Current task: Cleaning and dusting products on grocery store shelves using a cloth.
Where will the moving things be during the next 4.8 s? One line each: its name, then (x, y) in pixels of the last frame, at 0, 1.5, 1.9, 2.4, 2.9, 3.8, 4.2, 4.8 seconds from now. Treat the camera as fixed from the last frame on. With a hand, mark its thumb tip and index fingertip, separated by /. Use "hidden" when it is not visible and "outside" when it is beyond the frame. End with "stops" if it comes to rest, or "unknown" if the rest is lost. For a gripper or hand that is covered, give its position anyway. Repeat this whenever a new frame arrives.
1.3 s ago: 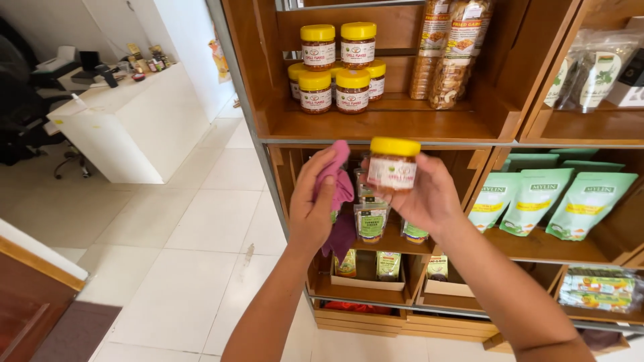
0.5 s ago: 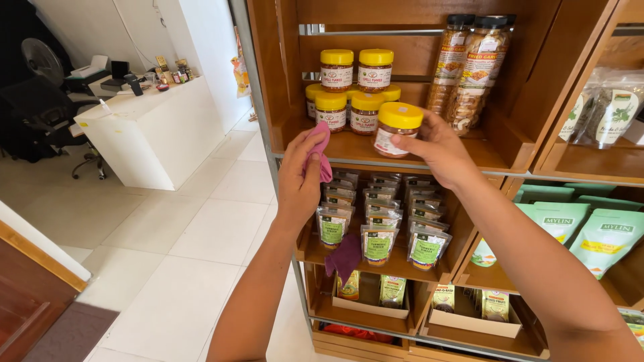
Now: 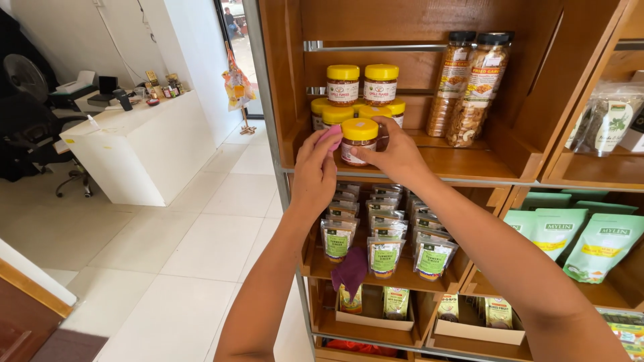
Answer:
chili flakes jar with yellow lid: (359, 142) (357, 135) (358, 139) (358, 139) (358, 139) (370, 102) (363, 95) (362, 97)
pink cloth: (331, 137) (334, 127) (328, 115) hidden hidden (330, 118) hidden hidden
left hand: (328, 156)/(338, 136) (365, 143)/(345, 119) (327, 103)/(331, 108) (348, 95)/(338, 65) (342, 90)/(335, 68) (337, 114)/(338, 91) (333, 126)/(330, 107) (339, 132)/(329, 117)
right hand: (353, 153)/(375, 120) (393, 90)/(399, 70) (378, 96)/(376, 94) (371, 92)/(394, 65) (372, 90)/(398, 65) (365, 121)/(379, 82) (358, 107)/(385, 75) (356, 116)/(383, 89)

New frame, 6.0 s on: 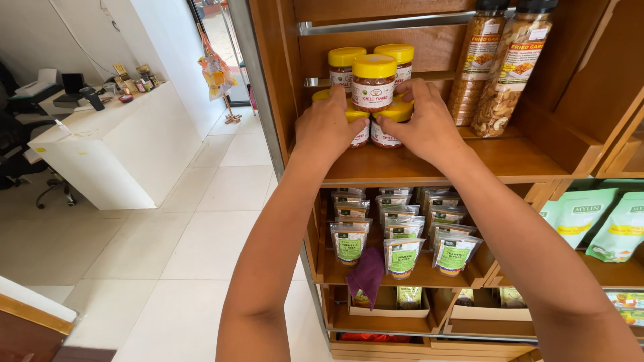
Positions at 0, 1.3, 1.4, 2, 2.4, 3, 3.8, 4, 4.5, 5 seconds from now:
pink cloth: hidden hidden (346, 138) (362, 169) (373, 148) (489, 127) (610, 210) (585, 275) (539, 349) outside
left hand: (367, 125)/(343, 107) (356, 131)/(332, 108) (358, 134)/(339, 117) (376, 170)/(368, 141) (380, 163)/(374, 143) (495, 136)/(496, 125) (613, 238)/(643, 215) (581, 286)/(593, 266) outside outside
right hand: (383, 124)/(402, 93) (385, 129)/(406, 89) (394, 136)/(417, 97) (425, 160)/(443, 134) (511, 183)/(522, 168) (583, 197)/(581, 174) (615, 222)/(602, 191) (576, 275)/(555, 238) (570, 325)/(541, 302) outside

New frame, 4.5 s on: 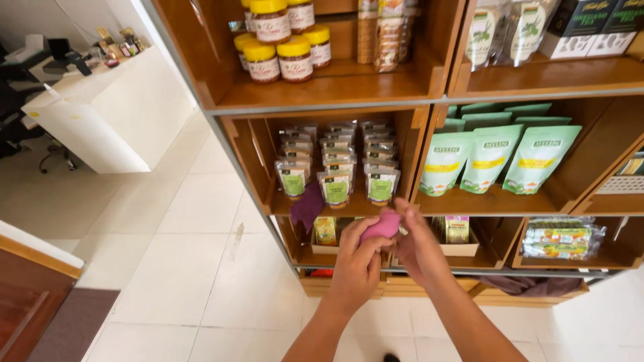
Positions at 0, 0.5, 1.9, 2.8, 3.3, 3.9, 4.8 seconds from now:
pink cloth: (382, 227) (390, 273) (618, 63) (522, 187) (388, 221) (329, 221) (342, 247)
dark purple cloth: (307, 207) (307, 207) (307, 207) (307, 207) (307, 207) (305, 195) (334, 221)
left hand: (373, 252)/(385, 241) (380, 294)/(380, 273) (619, 86)/outside (525, 199)/(540, 176) (367, 220)/(368, 214) (308, 206)/(292, 189) (332, 228)/(320, 205)
right hand: (414, 211)/(403, 199) (399, 271)/(394, 253) outside (529, 190)/(505, 186) (394, 219)/(388, 214) (331, 217)/(327, 211) (339, 228)/(334, 223)

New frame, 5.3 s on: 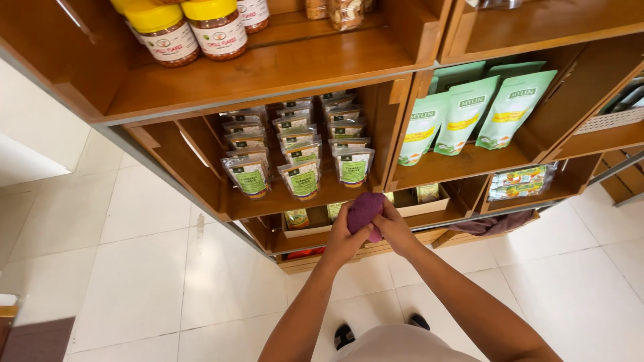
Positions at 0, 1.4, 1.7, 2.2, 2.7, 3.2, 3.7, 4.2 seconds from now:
pink cloth: (375, 232) (435, 170) (435, 167) (444, 167) stops
dark purple cloth: (363, 211) (430, 228) (430, 230) (437, 225) (461, 219) (456, 233) (427, 248) (362, 250)
left hand: (372, 228)/(363, 204) (448, 235)/(429, 223) (447, 236)/(431, 226) (455, 233)/(436, 220) (480, 230)/(458, 214) (475, 244)/(451, 229) (433, 250)/(422, 242) (367, 256)/(359, 247)
right hand: (371, 211)/(368, 203) (441, 171)/(440, 170) (444, 167)/(448, 166) (457, 175)/(456, 165) (468, 187)/(463, 178) (466, 205)/(459, 198) (438, 214)/(434, 218) (377, 224)/(383, 234)

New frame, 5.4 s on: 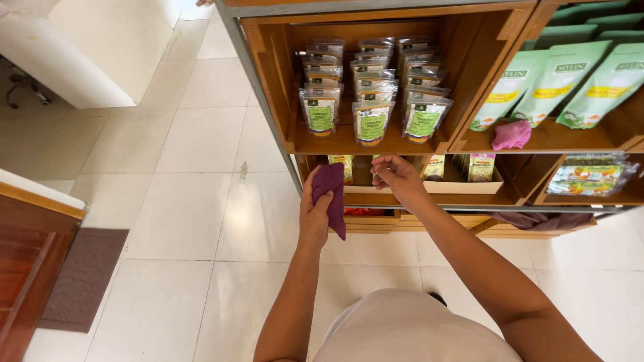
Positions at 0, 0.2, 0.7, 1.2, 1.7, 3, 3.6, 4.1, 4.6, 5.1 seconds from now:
dark purple cloth: (330, 191) (333, 187) (369, 191) (442, 191) (566, 209) outside outside outside outside (608, 133)
gold Mylin turmeric pouch: hidden hidden hidden hidden hidden outside outside outside outside (637, 99)
left hand: (329, 193)/(319, 168) (336, 193)/(326, 166) (369, 199)/(361, 173) (447, 196)/(434, 173) (577, 212)/(555, 194) outside outside outside outside (619, 111)/(603, 106)
right hand: (378, 168)/(375, 164) (386, 170)/(382, 166) (412, 174)/(410, 171) (482, 188)/(476, 184) (608, 195)/(602, 183) outside outside outside outside (634, 103)/(630, 103)

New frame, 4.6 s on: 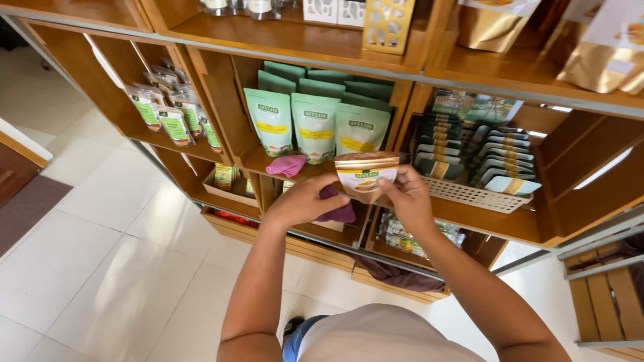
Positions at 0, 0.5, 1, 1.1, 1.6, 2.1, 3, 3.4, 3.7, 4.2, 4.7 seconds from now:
dark purple cloth: (337, 205) (297, 175) (304, 174) (302, 175) (304, 163) (357, 139) (381, 167) (373, 168) (368, 165) (350, 169) (286, 189)
gold Mylin turmeric pouch: (366, 177) (319, 151) (323, 142) (321, 143) (317, 135) (321, 144) stops
gold Mylin turmeric pouch: (493, 20) (493, 20) (493, 20) (493, 20) (493, 20) (493, 20) outside outside outside (474, 72) (307, 164)
left hand: (345, 207)/(347, 183) (301, 156)/(305, 151) (309, 156)/(309, 147) (307, 156)/(311, 149) (299, 148)/(302, 145) (354, 135)/(353, 109) (375, 156)/(378, 138) (365, 157)/(368, 141) (360, 152)/(365, 138) (343, 159)/(337, 124) (286, 180)/(283, 159)
right hand: (382, 178)/(384, 174) (328, 155)/(330, 154) (325, 147)/(337, 137) (320, 150)/(335, 136) (346, 124)/(338, 114) (440, 9)/outside outside outside outside (502, 86)/(556, 54) (308, 161)/(311, 158)

